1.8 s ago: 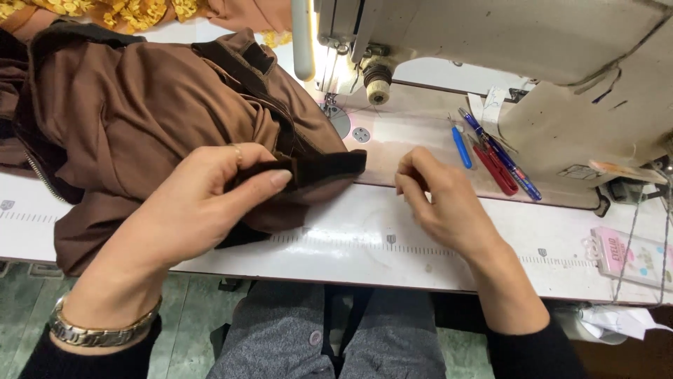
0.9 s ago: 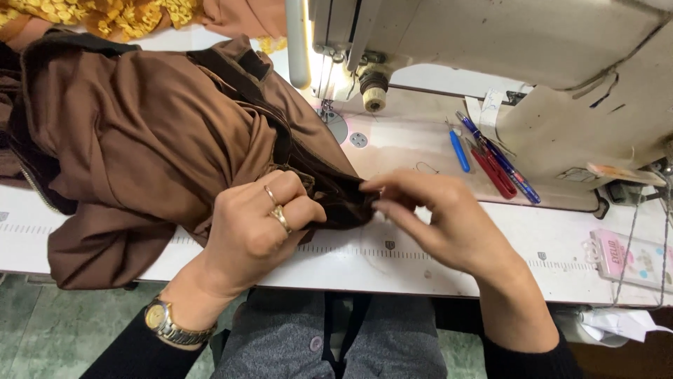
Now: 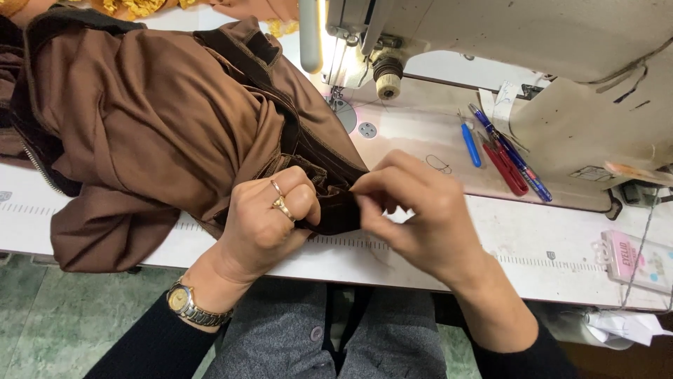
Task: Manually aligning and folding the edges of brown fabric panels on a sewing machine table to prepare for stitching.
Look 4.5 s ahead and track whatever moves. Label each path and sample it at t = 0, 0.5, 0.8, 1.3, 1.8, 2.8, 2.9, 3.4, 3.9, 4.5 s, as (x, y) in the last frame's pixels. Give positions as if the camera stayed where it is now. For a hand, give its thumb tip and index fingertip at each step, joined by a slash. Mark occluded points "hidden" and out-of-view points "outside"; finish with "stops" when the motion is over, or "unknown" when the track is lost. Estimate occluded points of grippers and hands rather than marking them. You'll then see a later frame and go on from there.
left hand: (296, 209)/(306, 216) (303, 191)/(308, 217) (296, 206)/(306, 215) (298, 208)/(307, 216) (288, 207)/(303, 217) (316, 196)/(290, 220) (301, 204)/(297, 220) (271, 232)/(298, 210) (320, 191)/(270, 216) (324, 169)/(285, 205)
right hand: (359, 193)/(358, 195) (343, 203)/(338, 202) (361, 193)/(357, 194) (344, 195)/(351, 202) (396, 161)/(401, 170) (347, 204)/(347, 203) (397, 173)/(384, 170) (358, 197)/(327, 173) (389, 207)/(389, 211) (337, 214)/(336, 201)

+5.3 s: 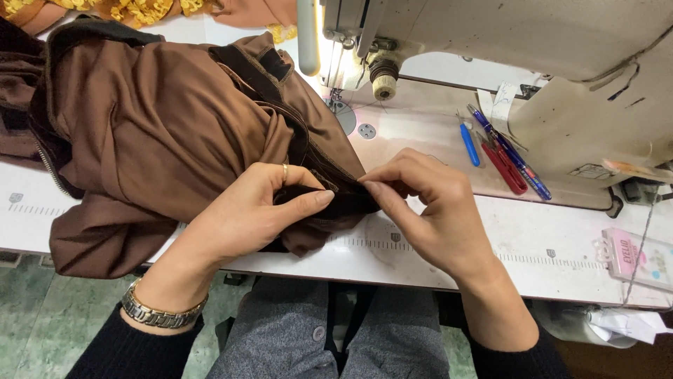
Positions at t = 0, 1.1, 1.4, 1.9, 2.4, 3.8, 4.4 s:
left hand: (333, 195)/(329, 209) (323, 183)/(337, 180) (327, 184)/(339, 178) (328, 184)/(340, 174) (330, 185)/(344, 173) (343, 224)/(352, 171) (272, 220)/(326, 184)
right hand: (366, 186)/(362, 186) (373, 182)/(382, 190) (336, 205)/(345, 208) (353, 203)/(352, 200) (362, 198)/(361, 199) (350, 204)/(348, 198) (367, 195)/(351, 162)

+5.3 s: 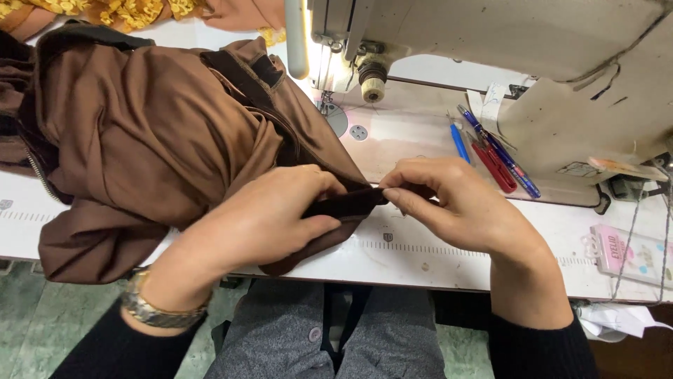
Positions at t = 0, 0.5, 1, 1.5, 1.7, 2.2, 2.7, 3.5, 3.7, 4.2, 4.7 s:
left hand: (335, 223)/(345, 200) (330, 196)/(316, 223) (327, 184)/(316, 217) (324, 183)/(304, 214) (322, 183)/(296, 214) (325, 184)/(323, 213) (321, 184)/(323, 210) (289, 189)/(281, 218) (308, 201)/(308, 218) (322, 265)/(332, 252) (276, 154)/(286, 143)
right hand: (384, 193)/(391, 207) (384, 199)/(387, 210) (338, 209)/(336, 203) (357, 201)/(360, 207) (374, 193)/(378, 203) (338, 207)/(328, 183) (348, 203)/(352, 205) (396, 167)/(403, 175) (371, 183)/(366, 179) (339, 198)/(283, 196) (366, 196)/(358, 196)

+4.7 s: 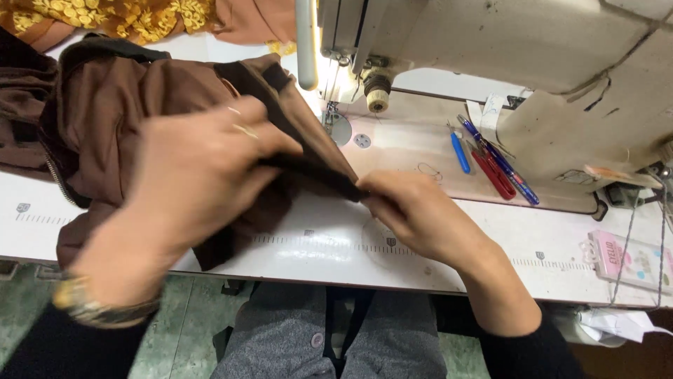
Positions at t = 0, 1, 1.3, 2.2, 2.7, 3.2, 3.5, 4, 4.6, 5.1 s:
left hand: (281, 160)/(292, 150) (309, 202)/(302, 218) (307, 202)/(304, 221) (308, 205)/(310, 221) (307, 208)/(310, 221) (298, 216)/(307, 221) (305, 213)/(309, 221) (311, 209)/(310, 221) (321, 232)/(302, 242) (300, 239)/(296, 227)
right hand: (367, 201)/(359, 201) (334, 214)/(325, 206) (334, 215)/(328, 217) (359, 201)/(356, 200) (345, 213)/(339, 200) (394, 172)/(394, 179) (341, 235)/(349, 200) (355, 211)/(353, 211) (352, 218)/(349, 227) (435, 166)/(433, 161)

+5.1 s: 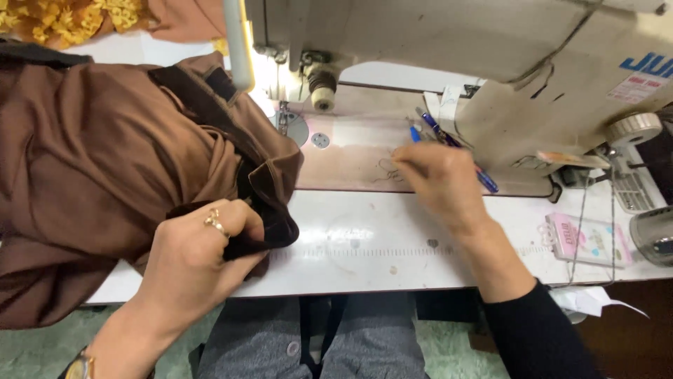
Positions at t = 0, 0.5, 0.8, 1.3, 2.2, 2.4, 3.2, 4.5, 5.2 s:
brown garment with dark velvet trim: (121, 166) (134, 170) (161, 170) (161, 170) (161, 170) (161, 170) (161, 170) (88, 163) (112, 178)
tangle of loose dark threads: (391, 169) (393, 167) (399, 170) (408, 168) (402, 170) (400, 170) (406, 176) (378, 175) (378, 175)
left hand: (258, 251)/(251, 239) (314, 243)/(285, 231) (353, 207)/(353, 187) (374, 200)/(394, 179) (366, 214)/(378, 200) (362, 215)/(374, 202) (380, 201)/(411, 195) (260, 240)/(254, 221) (238, 211)/(257, 220)
right hand: (395, 162)/(393, 157) (403, 165)/(393, 146) (397, 169)/(399, 169) (425, 160)/(413, 149) (456, 166)/(437, 156) (440, 171)/(416, 157) (452, 181)/(432, 153) (292, 250)/(304, 218) (330, 215)/(330, 220)

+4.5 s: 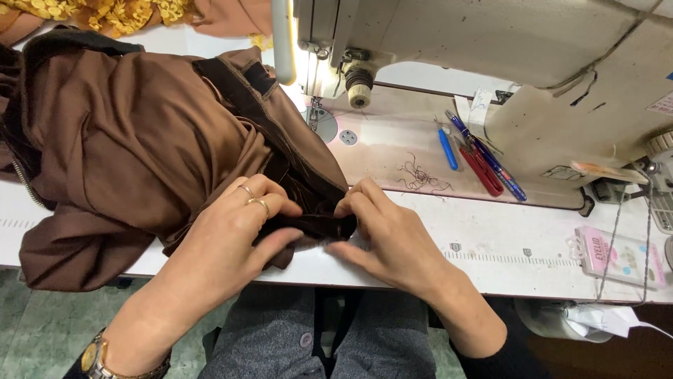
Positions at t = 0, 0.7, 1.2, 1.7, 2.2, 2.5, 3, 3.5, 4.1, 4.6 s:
brown garment with dark velvet trim: (153, 149) (172, 165) (177, 163) (178, 163) (179, 163) (178, 164) (178, 163) (173, 162) (170, 166) (163, 172)
left hand: (299, 234)/(295, 215) (283, 204)/(298, 214) (299, 241)/(312, 203) (303, 220)/(315, 201) (293, 223)/(302, 199) (302, 219)/(325, 207) (326, 214)/(318, 228) (252, 199)/(261, 197) (265, 139)/(278, 135) (299, 177)/(307, 179)
right hand: (327, 247)/(340, 217) (369, 216)/(367, 221) (373, 203)/(372, 212) (372, 203)/(373, 212) (353, 202)/(352, 210) (347, 196)/(346, 203) (342, 203)/(332, 206) (318, 207)/(309, 200) (366, 175)/(370, 182) (376, 185)/(368, 168)

